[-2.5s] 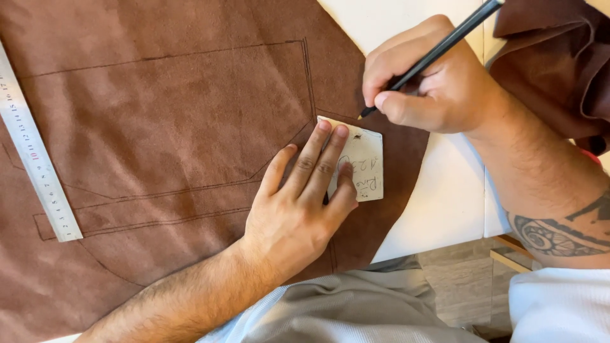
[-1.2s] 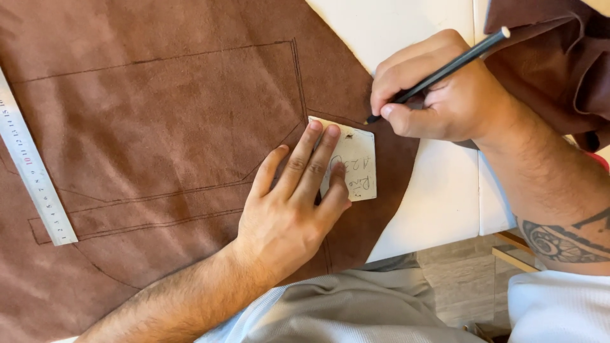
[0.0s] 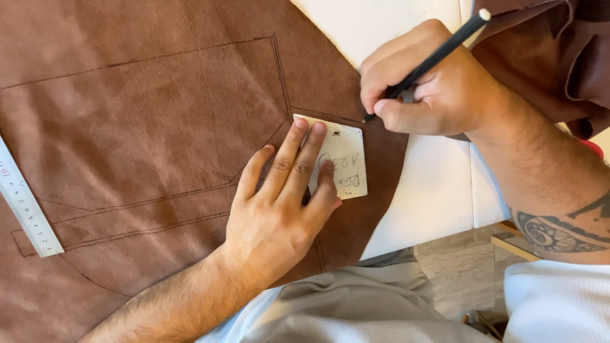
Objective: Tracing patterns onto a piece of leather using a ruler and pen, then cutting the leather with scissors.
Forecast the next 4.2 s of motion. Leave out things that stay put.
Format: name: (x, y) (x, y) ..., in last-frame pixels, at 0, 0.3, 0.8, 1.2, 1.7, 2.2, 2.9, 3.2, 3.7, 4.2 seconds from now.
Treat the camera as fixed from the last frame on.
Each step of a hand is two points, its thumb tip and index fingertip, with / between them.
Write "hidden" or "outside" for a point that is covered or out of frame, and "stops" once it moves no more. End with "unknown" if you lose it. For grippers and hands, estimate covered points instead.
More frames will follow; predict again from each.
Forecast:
black pen: (426, 66) (431, 56) (489, 155) (454, 149) (457, 152) (454, 152) (458, 163) (462, 171) (466, 174) (461, 169)
right hand: (375, 106)/(378, 116) (377, 99)/(380, 108) (443, 154)/(419, 141) (426, 137)/(406, 131) (425, 140)/(407, 134) (422, 139)/(404, 135) (425, 150)/(407, 149) (426, 162)/(408, 165) (433, 166)/(412, 165) (431, 162)/(410, 159)

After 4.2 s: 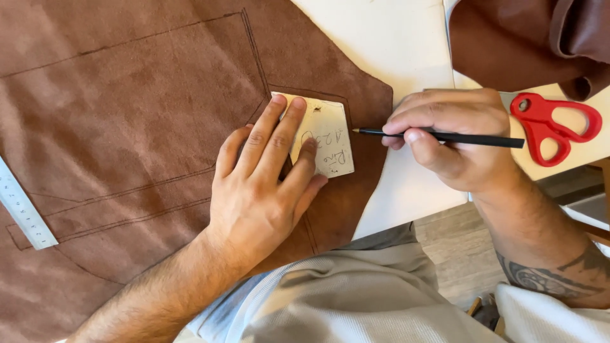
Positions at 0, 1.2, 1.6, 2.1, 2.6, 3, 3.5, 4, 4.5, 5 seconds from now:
black pen: (438, 136) (446, 157) (448, 156) (445, 157) (444, 166) (463, 156) (418, 238) (326, 283) (314, 284) (314, 281)
left hand: (325, 161)/(303, 154) (328, 161)/(306, 151) (328, 162)/(305, 152) (327, 160)/(307, 151) (327, 159)/(305, 150) (287, 153)/(305, 148) (299, 216)/(315, 147) stops
right hand: (405, 131)/(388, 131) (403, 155)/(393, 161) (407, 150)/(395, 159) (403, 154)/(392, 159) (403, 165)/(396, 172) (432, 150)/(410, 142) (406, 244)/(403, 207) (320, 289)/(321, 269) (311, 285)/(310, 269) (311, 281)/(311, 267)

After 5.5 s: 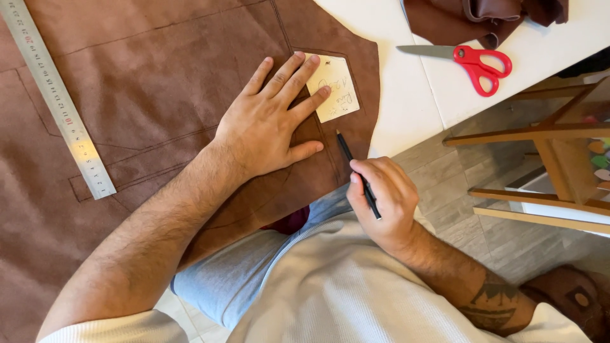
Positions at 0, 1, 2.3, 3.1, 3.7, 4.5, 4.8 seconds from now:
black pen: (358, 175) (405, 116) (333, 65) (470, 1) (414, 121) (418, 112) (419, 113)
steel ruler: (51, 86) (51, 86) (76, 105) (223, 156) (253, 183) (249, 174) (251, 176)
small cream card template: (332, 87) (332, 87) (329, 39) outside outside hidden hidden
left hand: (322, 147)/(327, 88) (325, 152)/(318, 72) (124, 211)/(121, 193) (179, 247)/(193, 227) (197, 234)/(204, 210) (190, 202)/(185, 191) (203, 205)/(189, 193)
right hand: (357, 174)/(353, 165) (392, 115)/(378, 98) (321, 76)/(320, 61) (458, 1)/(434, 1) (383, 127)/(386, 123) (376, 121)/(388, 112) (376, 122)/(390, 115)

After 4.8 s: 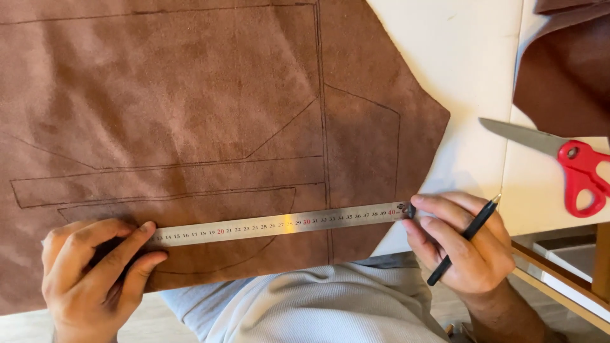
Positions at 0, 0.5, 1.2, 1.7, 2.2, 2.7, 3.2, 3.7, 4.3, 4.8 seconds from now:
black pen: (464, 239) (463, 236) (455, 238) (504, 249) (485, 209) (473, 206) (385, 224) (464, 203) (489, 211) (487, 215)
left hand: (160, 246)/(148, 226) (154, 238)/(147, 226) (176, 240)/(185, 233) (267, 248)/(263, 249) (346, 241)/(349, 222) (343, 249)/(350, 221) (346, 252)/(349, 221) (346, 245)/(349, 221) (351, 232)/(353, 218) (349, 234)/(353, 219)
right hand: (403, 219)/(424, 220) (404, 220)/(421, 220) (405, 221)/(422, 220) (543, 278)/(460, 212) (437, 204)/(434, 204) (433, 203)/(434, 202) (359, 222)/(362, 214) (437, 207)/(428, 193) (439, 202)/(431, 197) (439, 207)/(433, 203)

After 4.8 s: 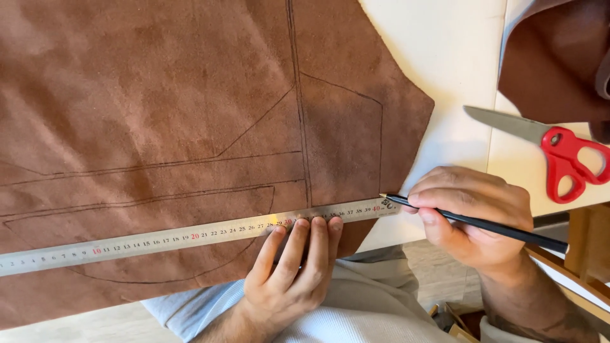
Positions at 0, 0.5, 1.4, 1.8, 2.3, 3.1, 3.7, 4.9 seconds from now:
black pen: (474, 221) (516, 200) (539, 187) (538, 187) (501, 150) (524, 196) (493, 57) (493, 57)
steel ruler: (198, 235) (197, 235) outside outside outside outside outside (483, 64)
red-handled scissors: (557, 141) (557, 141) (557, 141) (557, 141) (557, 141) (557, 141) (557, 141) (538, 126)
left hand: (332, 236)/(335, 220) (185, 267)/(208, 230) outside outside outside (54, 320)/(17, 322) outside (43, 239)/outside
right hand: (423, 207)/(417, 202) (479, 192)/(459, 170) (509, 174)/(483, 158) (508, 172)/(482, 161) (498, 142)/(480, 136) (505, 196)/(465, 180) outside/(288, 339) (551, 177)/(563, 120)

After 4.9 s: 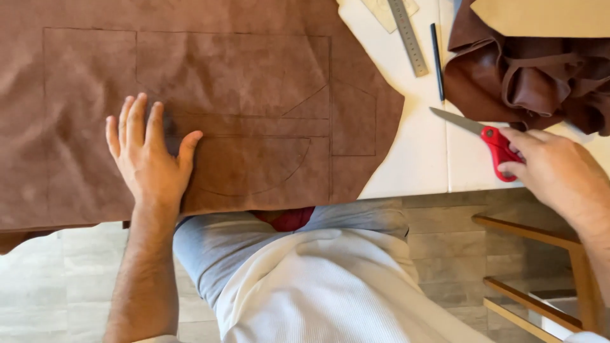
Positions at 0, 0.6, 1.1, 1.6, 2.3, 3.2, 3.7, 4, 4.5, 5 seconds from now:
red-handled scissors: (491, 136) (445, 214) (406, 242) (393, 207) (388, 201) (385, 214) (381, 213) (383, 212) (380, 197) (381, 191)
large brown leather sheet: (181, 105) (181, 105) (239, 74) (238, 87) (244, 97) (253, 98) (259, 93) (259, 101) (260, 109) (265, 111)
left hand: (198, 128)/(158, 106) (352, 149)/(365, 144) (385, 131)/(390, 131) (403, 120)/(407, 123) (399, 119)/(400, 124) (390, 126)/(397, 124) (375, 169)/(344, 167) (355, 160)/(363, 151) (362, 155)/(363, 155) (363, 157)/(365, 156)
right hand: (504, 168)/(504, 129) (445, 252)/(438, 239) (391, 281)/(399, 242) (371, 225)/(385, 224) (364, 217)/(376, 207) (375, 228)/(373, 225) (369, 229)/(372, 225) (370, 229)/(374, 230) (369, 220)/(371, 218) (371, 215)/(374, 216)

